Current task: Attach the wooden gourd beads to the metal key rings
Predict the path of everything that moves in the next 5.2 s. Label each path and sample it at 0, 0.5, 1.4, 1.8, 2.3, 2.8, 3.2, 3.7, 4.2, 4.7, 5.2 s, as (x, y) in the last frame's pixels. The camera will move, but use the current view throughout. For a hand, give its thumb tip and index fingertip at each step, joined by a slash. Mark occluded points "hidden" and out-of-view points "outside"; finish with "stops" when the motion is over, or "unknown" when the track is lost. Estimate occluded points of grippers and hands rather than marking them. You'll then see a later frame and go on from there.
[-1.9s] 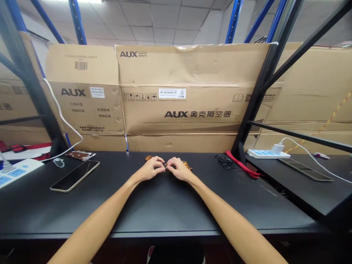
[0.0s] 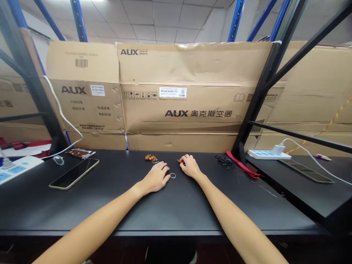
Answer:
left hand: (169, 176)/(170, 170) (153, 162)/(154, 160) (159, 167)/(160, 163) (158, 157)/(157, 156) (177, 161)/(178, 157) (162, 170)/(161, 162) (158, 165)/(158, 159) (158, 164)/(158, 157) (164, 170)/(166, 164) stops
right hand: (182, 163)/(180, 163) (171, 171)/(173, 167) (166, 166)/(164, 165) (173, 162)/(174, 159) (179, 158)/(180, 155) (178, 162)/(177, 164) (183, 161)/(180, 156) (173, 163)/(173, 155) (169, 169)/(168, 162) stops

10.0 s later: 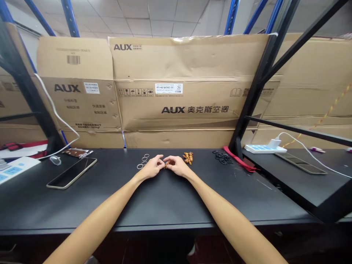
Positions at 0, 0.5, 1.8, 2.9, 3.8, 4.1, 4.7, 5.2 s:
left hand: (164, 164)/(165, 156) (164, 163)/(166, 159) (164, 161)/(164, 165) (164, 163)/(164, 167) (164, 163)/(165, 166) (166, 166)/(163, 170) stops

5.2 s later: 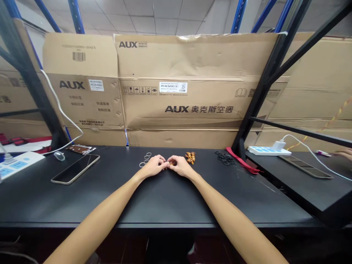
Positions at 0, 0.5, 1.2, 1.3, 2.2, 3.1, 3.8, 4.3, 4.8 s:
wooden gourd bead charm: (171, 164) (171, 163) (171, 163) (171, 163) (170, 161) (171, 160) (169, 148) stops
metal key ring: (166, 163) (166, 163) (167, 162) (166, 163) (167, 160) (167, 160) (164, 148) stops
left hand: (169, 164)/(164, 171) (169, 166)/(164, 172) (169, 163)/(163, 172) (168, 163)/(164, 171) (166, 161)/(167, 166) (166, 163)/(165, 164) (166, 166)/(166, 162) stops

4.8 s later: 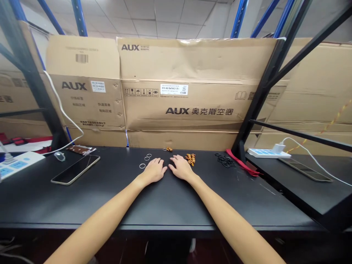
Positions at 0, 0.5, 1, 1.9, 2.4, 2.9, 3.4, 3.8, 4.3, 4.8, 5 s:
wooden gourd bead charm: hidden (187, 157) (181, 159) (170, 162) (170, 164) (170, 165) (170, 166) (170, 164) (169, 165) stops
metal key ring: hidden (158, 160) (158, 161) (161, 161) (163, 160) (165, 164) stops
left hand: (166, 167)/(165, 162) (156, 167)/(160, 165) (156, 166)/(160, 165) (162, 160)/(161, 164) (165, 159)/(163, 167) (167, 165)/(166, 165) (169, 163)/(166, 167) (167, 161)/(167, 165) (167, 163)/(166, 161) stops
right hand: (169, 165)/(170, 159) (189, 163)/(188, 161) (182, 162)/(183, 159) (172, 161)/(168, 160) (171, 162)/(166, 160) (170, 164)/(167, 162) (170, 163)/(167, 162) (169, 161)/(170, 160) (168, 162)/(169, 162) stops

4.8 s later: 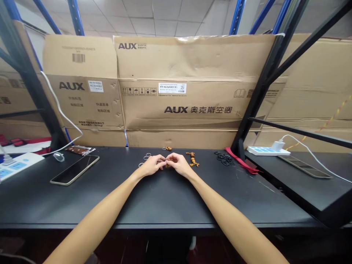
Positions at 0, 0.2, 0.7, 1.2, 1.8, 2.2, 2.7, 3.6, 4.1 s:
wooden gourd bead charm: (168, 165) (168, 165) (168, 165) (168, 167) (167, 167) (167, 166) (166, 167) (168, 164) (168, 152)
left hand: (167, 164)/(167, 162) (167, 164)/(167, 163) (166, 163)/(164, 166) (165, 162)/(166, 165) (165, 163)/(161, 167) (165, 163)/(162, 166) (164, 165)/(162, 168) (166, 169)/(163, 169) (170, 169)/(168, 164)
right hand: (166, 162)/(167, 161) (166, 162)/(169, 160) (165, 163)/(168, 161) (166, 163)/(165, 164) (167, 164)/(165, 165) (167, 163)/(166, 164) (166, 164)/(165, 165) (173, 163)/(171, 160) (175, 159)/(174, 159)

